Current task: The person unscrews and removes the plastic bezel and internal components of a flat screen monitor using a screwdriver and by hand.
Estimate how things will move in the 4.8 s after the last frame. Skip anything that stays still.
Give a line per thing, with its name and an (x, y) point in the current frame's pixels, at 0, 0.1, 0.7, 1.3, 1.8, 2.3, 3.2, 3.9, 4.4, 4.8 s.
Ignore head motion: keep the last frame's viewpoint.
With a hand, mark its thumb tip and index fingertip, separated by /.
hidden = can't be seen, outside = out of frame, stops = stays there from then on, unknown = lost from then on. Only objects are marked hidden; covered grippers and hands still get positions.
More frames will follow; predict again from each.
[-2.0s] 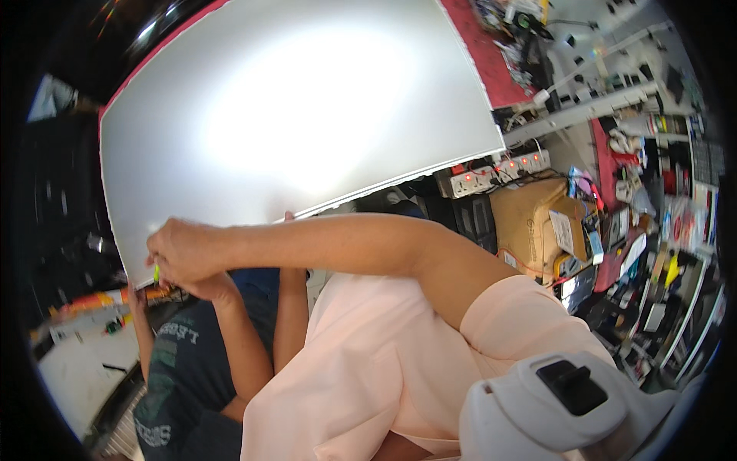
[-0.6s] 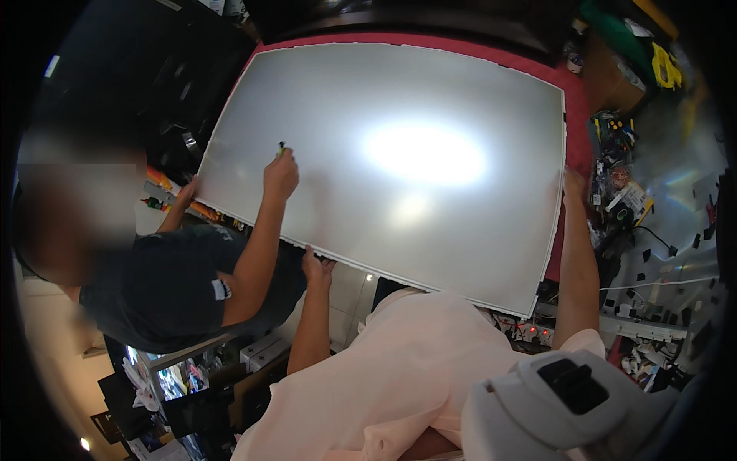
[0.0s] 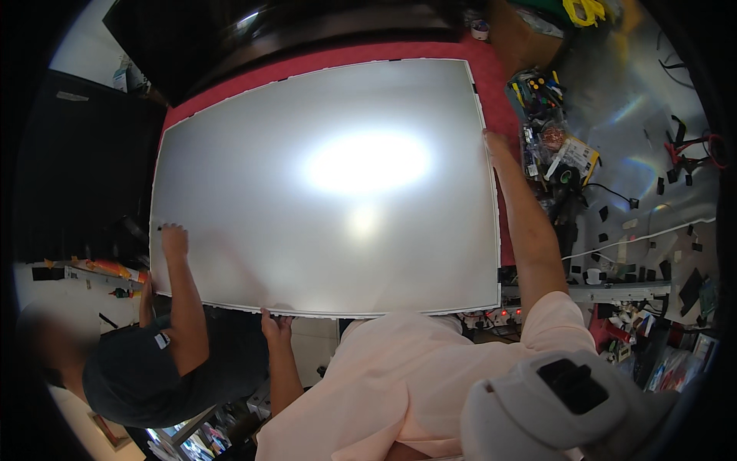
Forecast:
large white monitor panel with plastic frame: (334, 190) (328, 190) (302, 196) (288, 202) (289, 204) (286, 208) (305, 211) (337, 218) (355, 203) (364, 209)
left hand: (259, 309)/(268, 303) (259, 314)/(267, 308) (267, 307)/(276, 301) (270, 306)/(280, 300) (266, 309)/(275, 302) (270, 310)/(279, 303) (277, 303)/(284, 301) (271, 297)/(282, 294) (260, 293)/(271, 293) (266, 308)/(263, 309)
right hand: (478, 129)/(482, 135) (471, 129)/(477, 135) (498, 129)/(498, 133) (507, 129)/(507, 134) (511, 128)/(510, 135) (510, 129)/(508, 136) (519, 219)/(524, 216) (506, 288)/(509, 288) (495, 296)/(501, 298) (483, 304)/(482, 308)

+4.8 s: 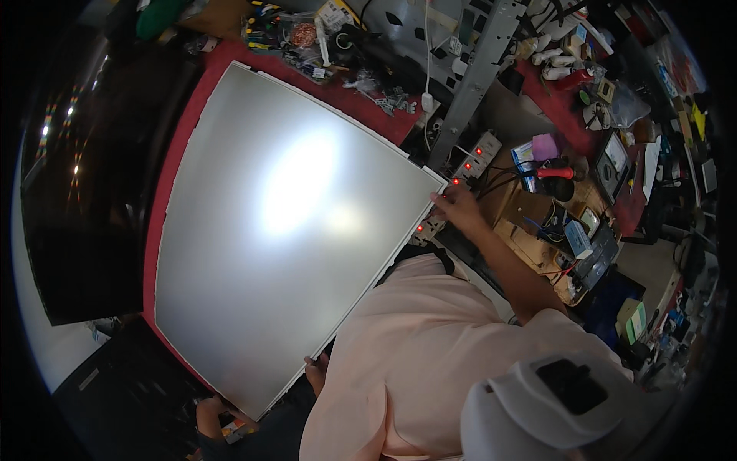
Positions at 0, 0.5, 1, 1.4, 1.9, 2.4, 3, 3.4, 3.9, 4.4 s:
large white monitor panel with plastic frame: (286, 230) (285, 221) (288, 207) (283, 207) (287, 209) (284, 209) (284, 202) (284, 205) (286, 203) (291, 211)
left hand: (319, 355)/(321, 357) (329, 254)/(326, 260) (388, 156)/(391, 144) (400, 165)/(400, 158) (388, 154)/(388, 146) (388, 154)/(389, 144) (369, 143)/(372, 136) (367, 141)/(369, 136) (367, 141)/(370, 134) (371, 146)/(375, 138)
right hand: (434, 194)/(442, 195) (431, 204)/(438, 206) (426, 210)/(436, 212) (425, 211)/(437, 211) (429, 206)/(439, 210) (429, 207)/(439, 210) (413, 163)/(422, 153) (386, 155)/(391, 154) (369, 147)/(378, 138) (369, 151)/(379, 141)

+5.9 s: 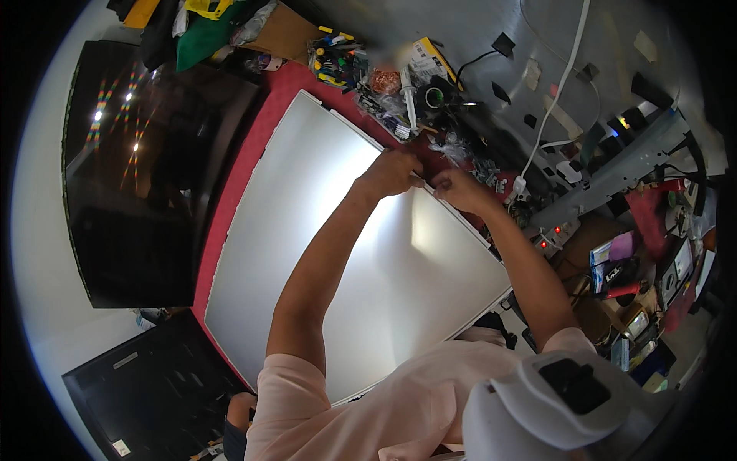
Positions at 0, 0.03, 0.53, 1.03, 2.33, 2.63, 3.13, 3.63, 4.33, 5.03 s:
left hand: (419, 188)/(418, 177) (419, 187)/(417, 177) (414, 187)/(416, 176) (404, 175)/(402, 164) (293, 109)/(297, 109) (293, 109)/(296, 109) (289, 124)/(288, 125) (271, 147)/(271, 148) (289, 121)/(290, 118) (290, 121)/(289, 121)
right hand: (435, 197)/(435, 188) (433, 195)/(433, 186) (425, 193)/(425, 183) (410, 176)/(412, 169) (440, 154)/(437, 150) (440, 149)/(437, 145) (441, 146)/(441, 143) (439, 146)/(438, 143) stops

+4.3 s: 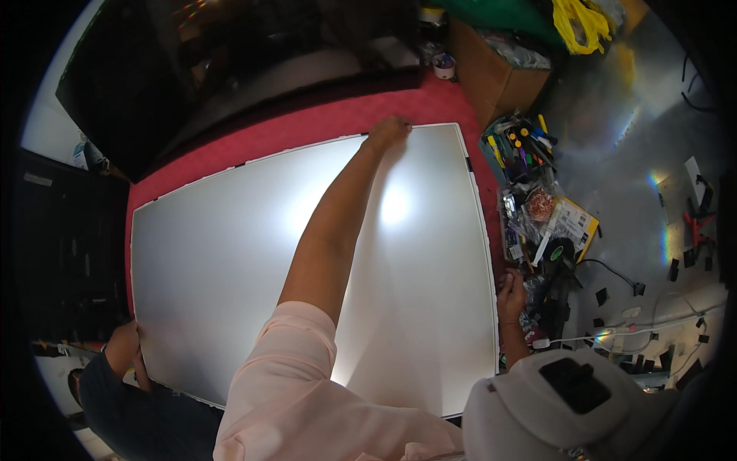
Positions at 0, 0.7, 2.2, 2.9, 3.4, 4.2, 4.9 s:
green screwdriver with black cap: hidden hidden hidden (193, 435) (193, 435) (193, 435) (282, 457)
left hand: (410, 128)/(409, 126) (410, 129)/(406, 128) (391, 146)/(386, 141) (373, 332)/(371, 319) (327, 395)/(324, 386) (305, 454)/(297, 456) (291, 450)/(279, 449)
right hand: (508, 274)/(507, 270) (509, 276)/(508, 271) (510, 277)/(509, 271) (505, 263)/(505, 258) (506, 255)/(506, 249) (507, 255)/(505, 251) (513, 231)/(514, 226)

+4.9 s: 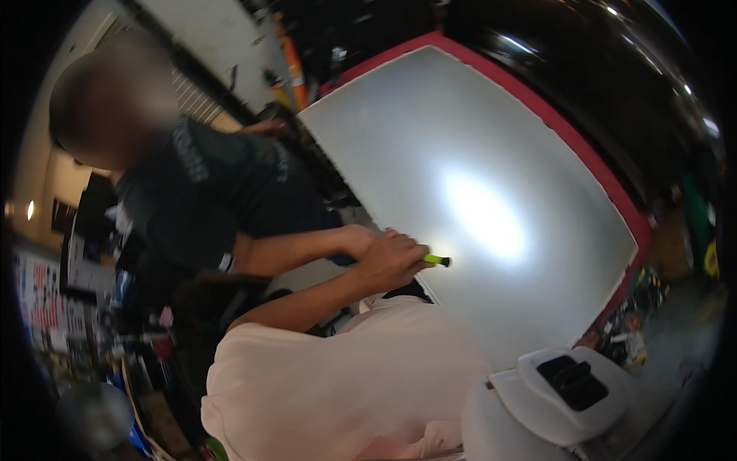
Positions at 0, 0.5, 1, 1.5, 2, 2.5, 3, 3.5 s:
green screwdriver with black cap: (433, 259) (421, 262) (417, 249) (412, 262) (414, 265) (424, 265) (420, 260) (445, 261)
large white monitor panel with plastic frame: (472, 194) (472, 194) (472, 194) (468, 196) (464, 199) (478, 205) (477, 221) (487, 229)
left hand: (423, 267)/(422, 256) (419, 275)/(411, 270) (417, 262)/(416, 265) (411, 273)/(406, 273) (411, 276)/(407, 274) (413, 275)/(407, 275) (413, 267)/(406, 272) (436, 276)/(432, 279)
right hand: (591, 332)/(593, 331) (596, 337)/(596, 336) (595, 338)/(595, 337) (592, 338)/(592, 337) (591, 337)/(592, 338) (590, 337)/(590, 337) (588, 326)/(580, 331) (595, 348)/(604, 343)

